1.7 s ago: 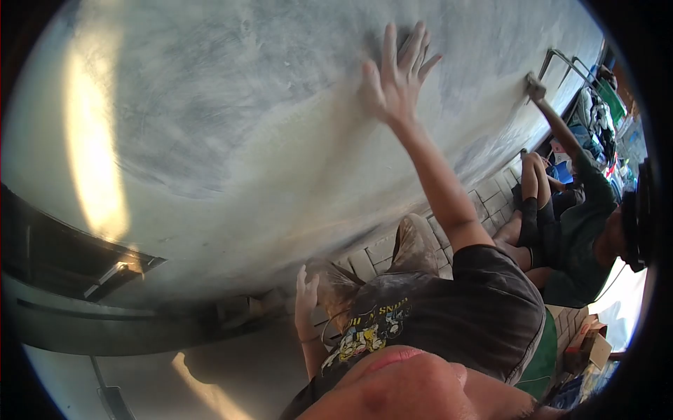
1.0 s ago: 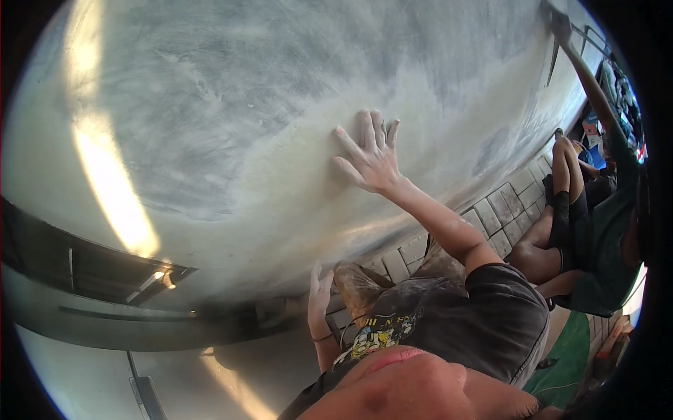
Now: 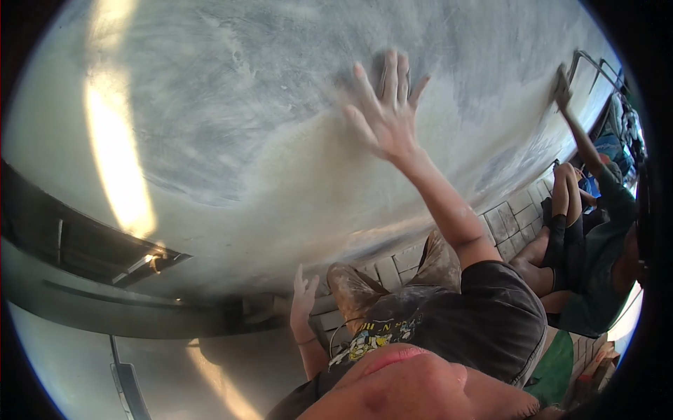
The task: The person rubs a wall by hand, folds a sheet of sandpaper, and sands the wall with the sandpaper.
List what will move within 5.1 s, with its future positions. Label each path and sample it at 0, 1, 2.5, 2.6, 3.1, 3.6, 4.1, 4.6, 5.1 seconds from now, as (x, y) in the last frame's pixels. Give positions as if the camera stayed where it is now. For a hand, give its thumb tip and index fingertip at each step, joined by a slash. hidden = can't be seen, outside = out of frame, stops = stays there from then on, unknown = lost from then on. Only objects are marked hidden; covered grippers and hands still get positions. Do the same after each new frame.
folded sheet of sandpaper: (393, 76) (405, 34) hidden (430, 238) (404, 239) (405, 120) (286, 145) (289, 143) (292, 147)
left hand: (317, 277)/(301, 266) (324, 274)/(297, 264) (347, 280)/(326, 268) (353, 279)/(336, 264) (377, 262)/(361, 241) (232, 179)/(192, 154) (213, 170)/(163, 141) (206, 169)/(155, 141) (207, 164)/(153, 141)
right hand: (345, 115)/(351, 71) (352, 58)/(407, 15) (432, 225)/(440, 200) (426, 238)/(429, 216) (420, 217)/(394, 213) (395, 162)/(382, 122) (331, 185)/(278, 179) (338, 180)/(282, 178) (335, 190)/(285, 182)

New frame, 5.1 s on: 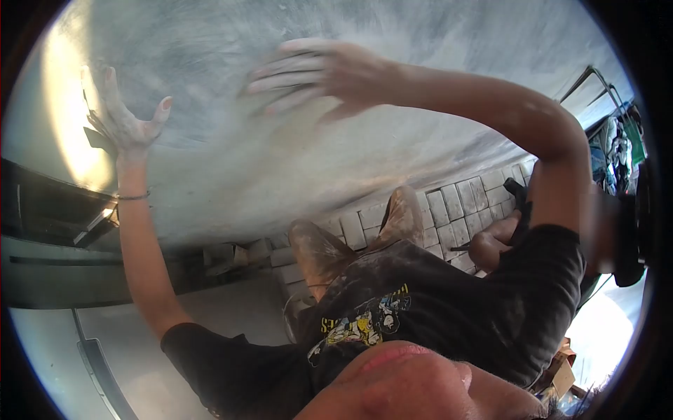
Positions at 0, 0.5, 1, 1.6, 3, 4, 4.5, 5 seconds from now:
folded sheet of sandpaper: (276, 80) (272, 77) (259, 64) (337, 38) (225, 112) (180, 130) (316, 116) (367, 207)
left hand: (171, 96)/(111, 71) (164, 93)/(98, 70) (158, 98)/(94, 73) (166, 92)/(98, 69) (124, 105)/(86, 91) (146, 97)/(106, 76) (207, 190)/(163, 190) (363, 231)/(354, 207)
right hand: (320, 134)/(263, 119) (321, 122)/(261, 111) (301, 127)/(243, 101) (348, 109)/(295, 71) (273, 144)/(218, 129) (210, 165)/(164, 166) (336, 130)/(294, 121) (372, 207)/(369, 185)

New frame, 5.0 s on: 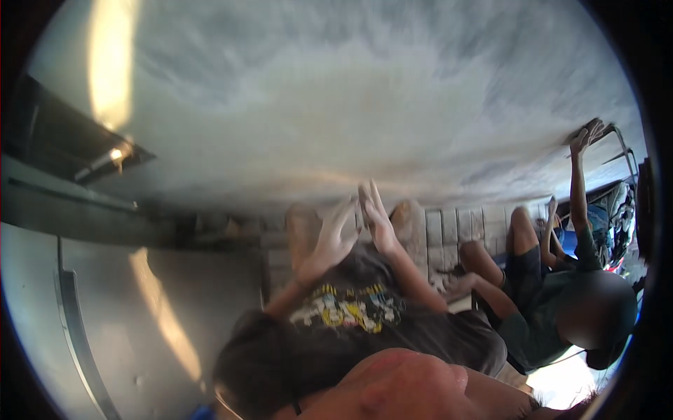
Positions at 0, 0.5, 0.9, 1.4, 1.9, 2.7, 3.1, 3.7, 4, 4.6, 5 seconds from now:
folded sheet of sandpaper: (365, 206) (346, 206) (345, 210) (345, 221) (334, 238) (283, 181) (292, 80) (324, 69) (306, 67) (292, 75) (311, 82)
left hand: (356, 228)/(353, 202) (340, 217)/(340, 201) (330, 212)/(332, 205) (338, 234)/(342, 221) (332, 244)/(342, 240) (289, 183)/(292, 164) (290, 89)/(300, 69) (357, 81)/(308, 54) (340, 71)/(288, 51) (333, 74)/(277, 62) (331, 75)/(276, 63)
right hand: (370, 207)/(372, 186) (353, 220)/(353, 190) (355, 225)/(351, 208) (352, 231)/(347, 224) (344, 243)/(336, 232) (337, 214)/(334, 194) (366, 224)/(365, 209) (388, 213)/(384, 205) (403, 213)/(396, 208) (402, 217)/(392, 218) (399, 217)/(388, 218)

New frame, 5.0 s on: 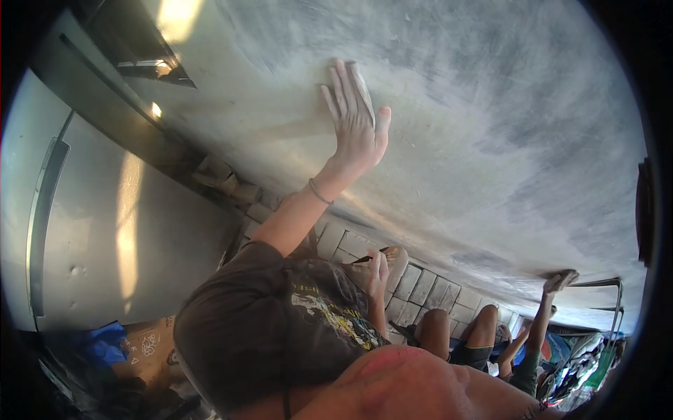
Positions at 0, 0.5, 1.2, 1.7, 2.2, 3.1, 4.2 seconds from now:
folded sheet of sandpaper: (356, 89) (334, 76) (354, 91) (387, 110) (374, 102) (361, 50) (388, 56)
left hand: (378, 93)/(334, 56) (364, 88)/(321, 55) (385, 102)/(339, 62) (410, 125)/(381, 78) (401, 116)/(372, 70) (395, 75)/(352, 26) (423, 92)/(387, 34)
right hand: (378, 256)/(368, 251) (395, 258)/(381, 252) (378, 257)/(364, 254) (374, 259)/(360, 256) (380, 262)/(366, 258) (383, 266)/(368, 262) (399, 260)/(361, 241)

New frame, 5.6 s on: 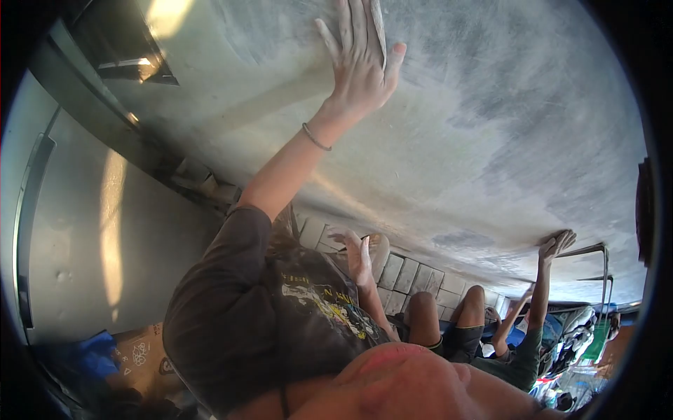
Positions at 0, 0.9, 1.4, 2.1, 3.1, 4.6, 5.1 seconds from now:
folded sheet of sandpaper: (372, 25) (360, 112) (352, 92) (354, 112) (232, 23) (290, 42) (262, 76)
left hand: (401, 54)/(368, 8) (377, 125)/(365, 88) (367, 109)/(357, 70) (372, 125)/(361, 89) (250, 29)/(236, 7) (318, 54)/(280, 26) (280, 77)/(248, 60)
right hand: (368, 236)/(331, 233) (359, 229)/(327, 224) (347, 223)/(322, 221) (347, 224)/(328, 223) (364, 233)/(351, 230) (326, 220)/(310, 220) (322, 213)/(306, 217)

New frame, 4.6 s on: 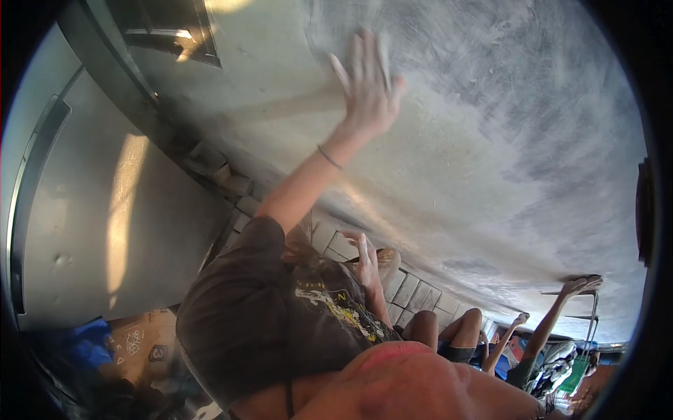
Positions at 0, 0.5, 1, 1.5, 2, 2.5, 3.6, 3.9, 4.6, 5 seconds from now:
folded sheet of sandpaper: (377, 59) (330, 82) (332, 97) (358, 94) (390, 102) (392, 100) (377, 124) (407, 52) (411, 112) (412, 69)
left hand: (402, 79)/(370, 38) (349, 88)/(318, 61) (355, 102)/(323, 78) (382, 96)/(343, 68) (415, 114)/(380, 75) (413, 113)/(385, 74) (397, 141)/(378, 105) (437, 83)/(405, 32) (430, 122)/(404, 78) (439, 98)/(405, 49)
right hand: (365, 238)/(345, 235) (362, 231)/(341, 231) (367, 235)/(347, 232) (378, 239)/(357, 236) (383, 241)/(361, 237) (384, 242)/(362, 238) (366, 241)/(344, 238) (373, 245)/(352, 241) (392, 250)/(370, 244) (394, 253)/(371, 248)

